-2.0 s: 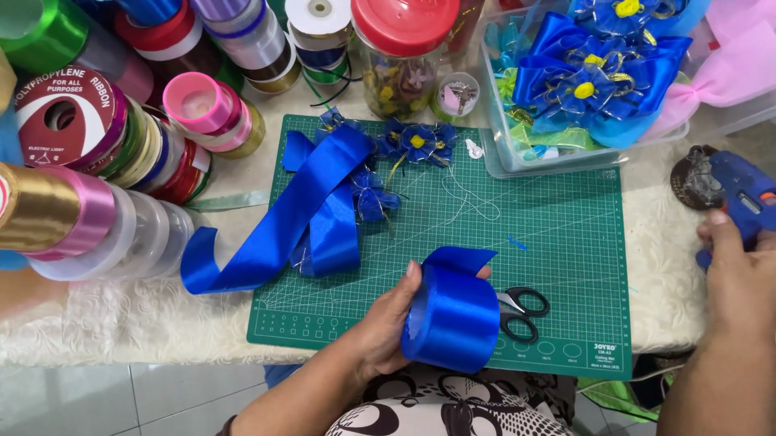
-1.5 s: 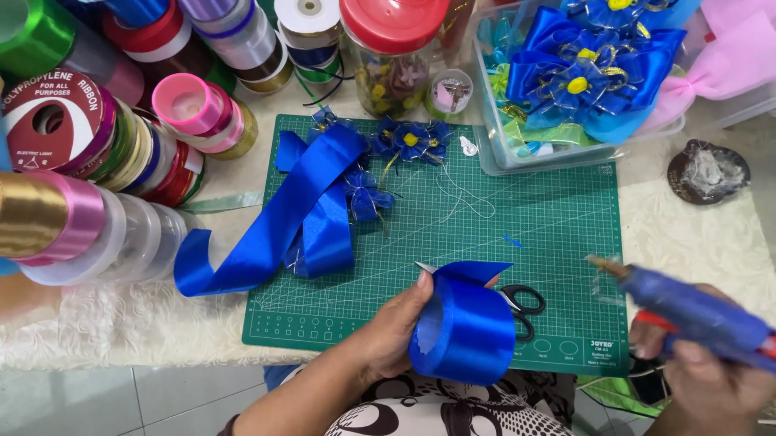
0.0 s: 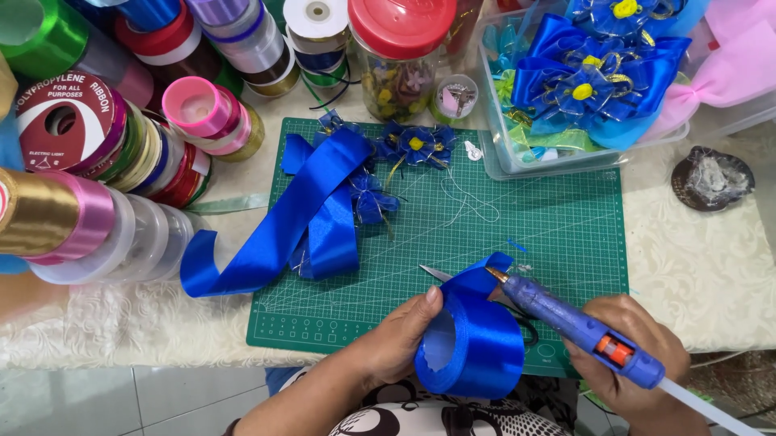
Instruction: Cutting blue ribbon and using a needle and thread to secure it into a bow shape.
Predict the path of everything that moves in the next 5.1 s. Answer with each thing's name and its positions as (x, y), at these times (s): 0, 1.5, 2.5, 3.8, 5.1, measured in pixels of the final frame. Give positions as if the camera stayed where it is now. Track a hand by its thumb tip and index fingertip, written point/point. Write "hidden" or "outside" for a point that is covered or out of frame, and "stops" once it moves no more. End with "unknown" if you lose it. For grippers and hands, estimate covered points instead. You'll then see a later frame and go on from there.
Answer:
blue satin ribbon roll: (470, 344) (459, 328) (462, 335) (466, 356) (455, 319)
blue hot glue gun: (588, 333) (770, 201) (770, 216) stops
left hand: (439, 289)/(482, 306) (420, 274)/(483, 277) (423, 276)/(481, 279) (432, 296)/(485, 296) (417, 266)/(486, 265)
right hand: (571, 341)/(577, 324) (759, 218)/outside (506, 283)/(492, 252) (490, 400)/(494, 345) (437, 378)/(466, 338)

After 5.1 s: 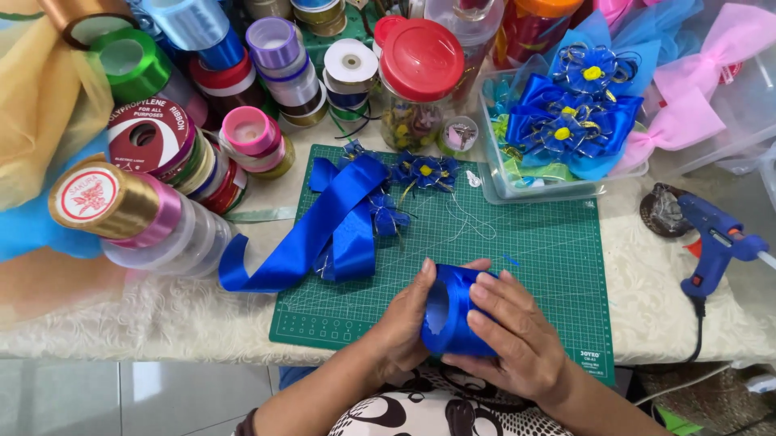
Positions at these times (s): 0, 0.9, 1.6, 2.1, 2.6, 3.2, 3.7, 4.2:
blue satin ribbon roll: (458, 311) (345, 149) (315, 136) stops
black-handled scissors: (506, 304) (506, 304) (506, 304) (506, 304) (532, 284) (574, 269) stops
needle with white thread: (468, 223) (468, 223) (468, 223) (468, 223) (468, 223) (468, 223) (468, 208) (493, 190)
blue satin ribbon strip: (312, 233) (312, 233) (273, 282) (335, 219) (314, 252) stops
left hand: (430, 260)/(485, 266) (315, 201)/(305, 176) (368, 229)/(343, 209) (344, 240)/(322, 187) (433, 243)/(431, 223) (449, 214)/(438, 207) (453, 205)/(445, 207) (476, 200)/(476, 207)
right hand: (444, 357)/(470, 315) (340, 183)/(362, 104) (329, 155)/(323, 109) (482, 243)/(469, 230) (538, 298)/(535, 282) (480, 220)/(481, 216) (486, 217)/(486, 221) (498, 201)/(489, 195)

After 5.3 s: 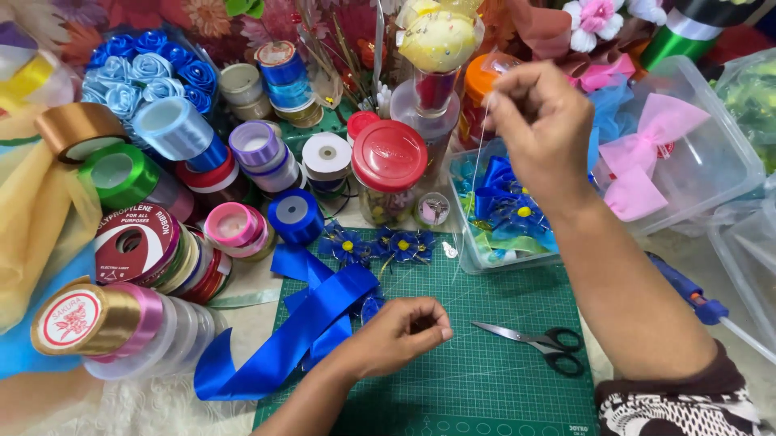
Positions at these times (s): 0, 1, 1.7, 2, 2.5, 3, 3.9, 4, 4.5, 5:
black-handled scissors: (537, 343) (537, 343) (537, 343) (537, 343) (525, 335) (528, 329) (519, 329) stops
needle with white thread: (470, 212) (442, 236) hidden hidden hidden hidden hidden hidden hidden hidden
left hand: (452, 330)/(446, 341) (437, 325)/(432, 322) (358, 258)/(357, 258) (365, 262)/(364, 260) (468, 370)/(455, 309) outside/(578, 412) outside/(337, 413) outside/(343, 418) outside outside
right hand: (491, 94)/(493, 91) (481, 139)/(477, 126) (421, 303)/(410, 297) (487, 392)/(439, 363) (537, 342)/(535, 320) (562, 334)/(553, 317) outside/(533, 414) outside/(533, 416) outside/(541, 409) outside/(535, 410)

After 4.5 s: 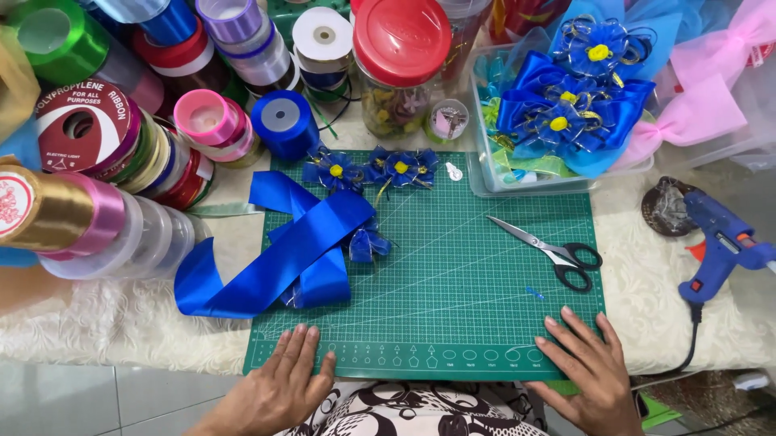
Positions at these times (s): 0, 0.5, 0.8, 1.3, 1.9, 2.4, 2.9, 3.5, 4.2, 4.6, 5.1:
blue satin ribbon strip: (285, 258) (285, 258) (290, 249) (270, 184) (328, 71) (399, 166) (409, 230) (458, 94) (441, 208) (384, 174) (417, 180)
blue satin ribbon strip: hidden hidden hidden hidden (306, 190) (332, 273) (397, 318) (359, 300) stops
left hand: (314, 374)/(332, 356) (324, 390)/(301, 369) (327, 274)/(280, 201) (289, 201)/(239, 134) (342, 106)/outside (411, 220)/(398, 147) (415, 220)/(425, 191) (428, 117)/outside (427, 81)/(468, 74) (312, 26)/(342, 6) (413, 93)/(417, 63)
right hand: (528, 380)/(537, 339) (528, 394)/(531, 339) (470, 302)/(453, 273) (369, 304)/(352, 286) (326, 266)/(346, 148) (477, 76)/(480, 51) outside (521, 81)/(464, 87) (489, 325)/(442, 314) (511, 391)/(481, 388) (436, 149)/(429, 147)

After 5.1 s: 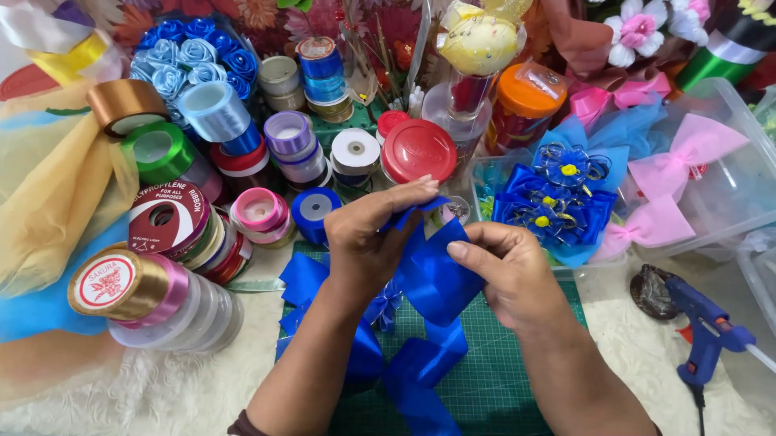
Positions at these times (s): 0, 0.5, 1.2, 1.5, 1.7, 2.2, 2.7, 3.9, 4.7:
blue satin ribbon strip: (436, 272) (443, 269) (478, 226) (473, 226) (466, 218) (462, 222) (463, 223) (507, 219) (483, 213)
left hand: (435, 211)/(438, 193) (441, 220)/(469, 216) (404, 207)/(420, 200) (464, 220)/(455, 233) (461, 222)/(452, 233) (455, 219)/(451, 225) (456, 224)/(453, 226) (463, 224)/(455, 191) (450, 215)/(471, 200)
right hand: (450, 248)/(444, 246) (467, 235)/(457, 232) (500, 211)/(497, 210) (489, 215)/(485, 218) (485, 214)/(484, 216) (485, 213)/(484, 215) (474, 216)/(474, 216) (531, 215)/(530, 204) (493, 213)/(497, 217)

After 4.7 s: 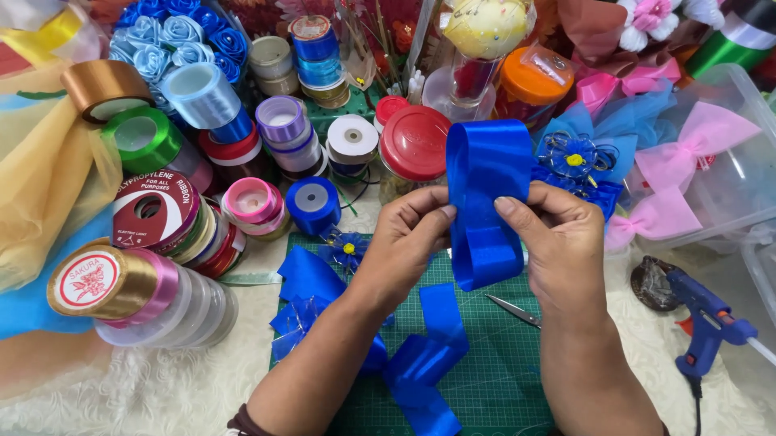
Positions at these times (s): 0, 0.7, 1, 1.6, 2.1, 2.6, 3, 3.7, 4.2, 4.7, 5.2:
blue satin ribbon strip: (487, 206) (471, 200) (465, 195) (467, 195) (466, 194) (470, 197) (469, 196) (469, 200) (454, 206) stops
left hand: (454, 208)/(475, 193) (472, 205)/(475, 188) (461, 198)/(464, 182) (463, 198)/(465, 174) (461, 194)/(461, 171) (460, 198)/(463, 173) (460, 199)/(466, 177) (459, 201)/(468, 179) (460, 202)/(457, 187) (462, 202)/(460, 192) (468, 204)/(462, 192)
right hand: (497, 206)/(501, 210) (483, 201)/(486, 212) (484, 199)/(493, 181) (486, 197)/(496, 187) (487, 194)/(501, 187) (480, 194)/(495, 193) (480, 192)/(496, 190) (481, 198)/(494, 193) (469, 204)/(482, 195) (472, 212)/(488, 204) (479, 206)/(486, 204)

